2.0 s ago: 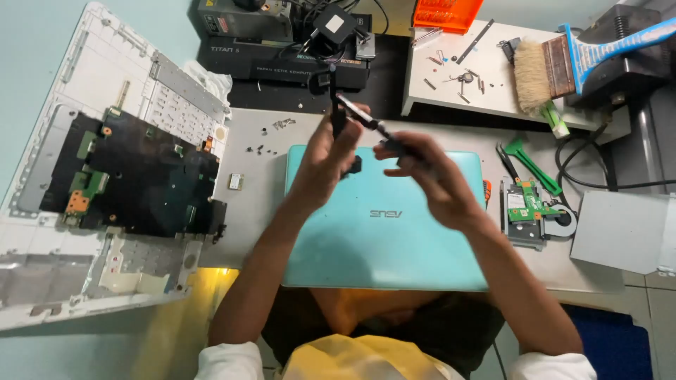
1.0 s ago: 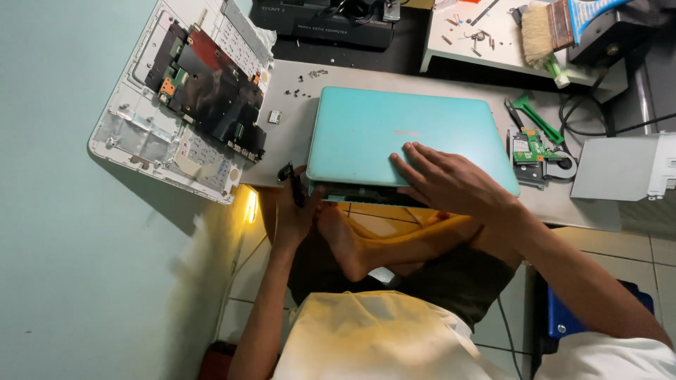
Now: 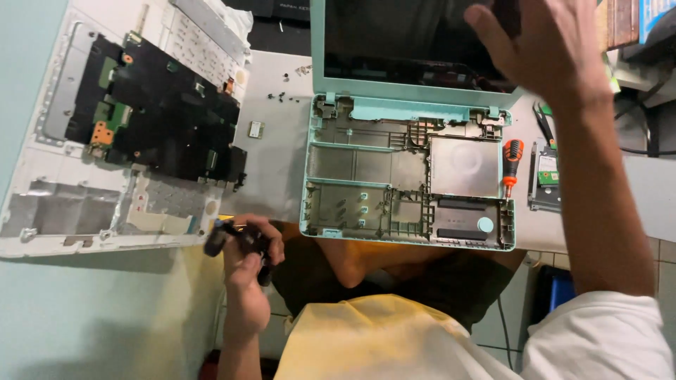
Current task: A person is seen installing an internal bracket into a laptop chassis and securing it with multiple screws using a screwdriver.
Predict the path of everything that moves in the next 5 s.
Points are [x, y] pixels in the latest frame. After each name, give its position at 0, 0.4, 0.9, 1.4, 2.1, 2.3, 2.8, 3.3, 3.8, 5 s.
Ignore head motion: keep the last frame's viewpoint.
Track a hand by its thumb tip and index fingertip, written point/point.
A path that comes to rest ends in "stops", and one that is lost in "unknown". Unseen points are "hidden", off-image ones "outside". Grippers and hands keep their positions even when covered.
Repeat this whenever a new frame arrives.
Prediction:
black plastic speaker bracket assembly: [243, 243] [405, 73] [421, 61] [437, 52] [438, 91] [439, 111] [446, 119] [434, 140] [422, 142] [392, 131]
left hand: [267, 246]/[268, 228] [416, 66]/[425, 66] [431, 62]/[439, 48] [391, 80]/[419, 84] [395, 92]/[401, 87] [398, 100]/[401, 101] [400, 119]/[406, 103] [391, 140]/[403, 132] [367, 82]/[384, 85] [348, 70]/[344, 80]

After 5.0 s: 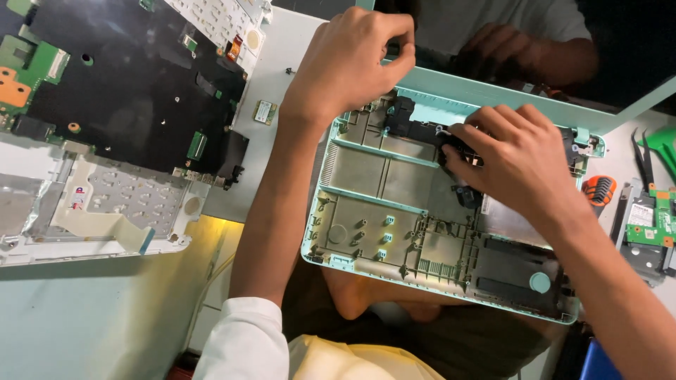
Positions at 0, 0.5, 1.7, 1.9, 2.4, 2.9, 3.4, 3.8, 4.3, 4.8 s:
black plastic speaker bracket assembly: [446, 139] [442, 132] [456, 115] [459, 111] [519, 77] [484, 123] [494, 139] [489, 139] [492, 85] [498, 140]
left hand: [406, 47]/[398, 60] [414, 45]/[406, 54] [416, 91]/[383, 100] [425, 98]/[396, 91] [516, 90]/[502, 96] [512, 95]/[507, 110] [490, 93]/[481, 134] [448, 156]/[482, 116] [469, 94]/[485, 59] [476, 147]/[475, 143]
right hand: [443, 145]/[455, 130] [443, 133]/[447, 133] [478, 127]/[459, 116] [476, 126]/[467, 126] [513, 115]/[519, 112] [543, 131]/[588, 72] [561, 117]/[556, 104] [561, 132]/[560, 109] [575, 104]/[580, 90] [566, 161]/[561, 138]

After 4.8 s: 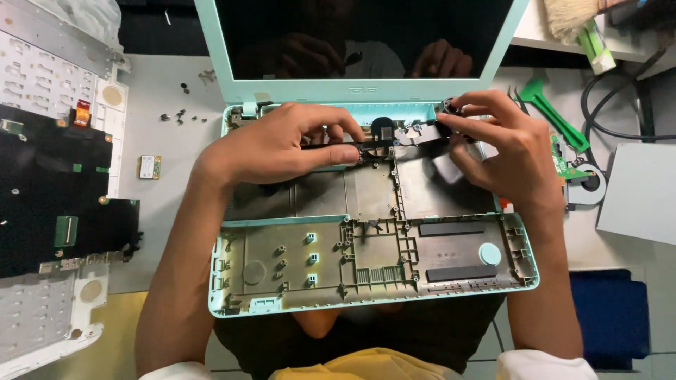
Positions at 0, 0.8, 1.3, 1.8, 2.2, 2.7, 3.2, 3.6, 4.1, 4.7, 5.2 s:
black plastic speaker bracket assembly: [382, 137] [382, 132] [382, 134] [380, 134] [377, 136] [377, 129] [374, 128] [372, 134] [369, 123] [378, 127] [384, 133]
left hand: [354, 153]/[359, 147] [353, 147]/[347, 125] [349, 145]/[353, 125] [348, 144]/[354, 125] [352, 144]/[353, 130] [347, 140]/[346, 122] [344, 138]/[343, 125] [347, 140]/[339, 128] [353, 123]/[344, 106] [354, 134]/[350, 116] [359, 149]/[361, 131]
right hand: [453, 138]/[439, 119] [446, 144]/[441, 116] [444, 146]/[435, 126] [430, 154]/[412, 125] [428, 157]/[408, 125] [428, 159]/[416, 128] [414, 159]/[390, 123] [413, 161]/[385, 129] [398, 143]/[384, 129] [451, 128]/[424, 113] [451, 129]/[425, 119]

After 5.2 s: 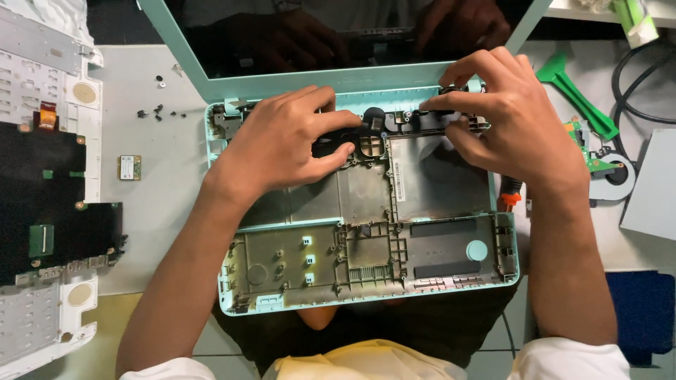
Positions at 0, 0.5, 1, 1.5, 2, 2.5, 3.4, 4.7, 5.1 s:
black plastic speaker bracket assembly: [378, 126] [379, 127] [378, 126] [374, 130] [354, 115] [351, 132] [346, 130] [356, 131] [359, 130]
left hand: [350, 144]/[353, 123] [350, 145]/[356, 123] [347, 141]/[355, 121] [336, 140]/[350, 118] [323, 126]/[337, 107] [233, 66]/[222, 93] [255, 124]/[244, 115] [258, 132]/[252, 122] [262, 136]/[254, 126]
right hand: [454, 119]/[425, 108] [486, 109]/[458, 94] [481, 108]/[456, 96] [405, 133]/[391, 96] [366, 121]/[360, 96] [378, 126]/[376, 126] [380, 146]/[366, 128] [386, 152]/[369, 128] [384, 150]/[370, 127]

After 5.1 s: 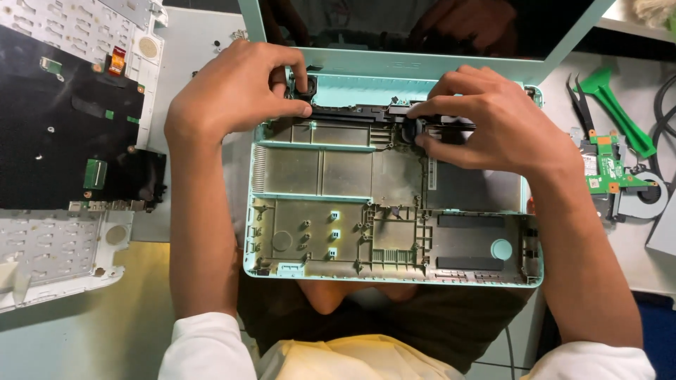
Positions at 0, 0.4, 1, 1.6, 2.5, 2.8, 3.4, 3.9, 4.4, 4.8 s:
left hand: [305, 110]/[299, 100] [306, 111]/[297, 101] [311, 105]/[305, 100] [359, 119]/[363, 117] [381, 110]/[380, 112] [383, 103]/[376, 103] [387, 103]/[393, 92] [369, 119]/[366, 121] [367, 139]/[358, 136] [341, 97]/[352, 101]
right hand: [420, 138]/[409, 115] [418, 137]/[407, 115] [427, 137]/[413, 121] [440, 141]/[425, 136] [439, 141]/[423, 135] [437, 142]/[425, 137] [440, 141]/[426, 139] [452, 140]/[434, 140] [437, 143]/[420, 131] [440, 139]/[415, 126]

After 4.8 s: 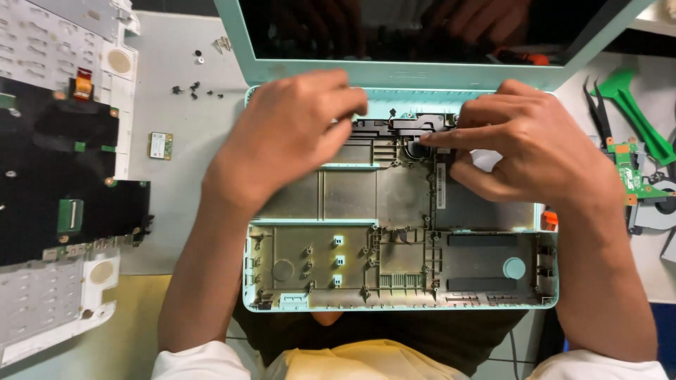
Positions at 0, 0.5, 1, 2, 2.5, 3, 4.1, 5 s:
black plastic speaker bracket assembly: [404, 128] [407, 129] [409, 129] [418, 133] [416, 133] [420, 133] [414, 131] [433, 135]
orange and black screwdriver: [549, 218] [549, 218] [549, 218] [549, 218] [549, 218] [549, 218] [549, 218] [594, 197]
left hand: [342, 113]/[354, 118] [360, 123]/[352, 123] [371, 108]/[374, 108] [373, 110]/[372, 116] [362, 95]/[360, 98] [374, 121]/[374, 129] [389, 161]/[422, 143] [397, 103]/[402, 95]
right hand: [450, 156]/[423, 142] [437, 167]/[422, 155] [502, 92]/[474, 94] [516, 94]/[486, 88] [499, 97]/[486, 96] [506, 94]/[492, 88] [548, 101]/[511, 92] [557, 162]/[570, 155]

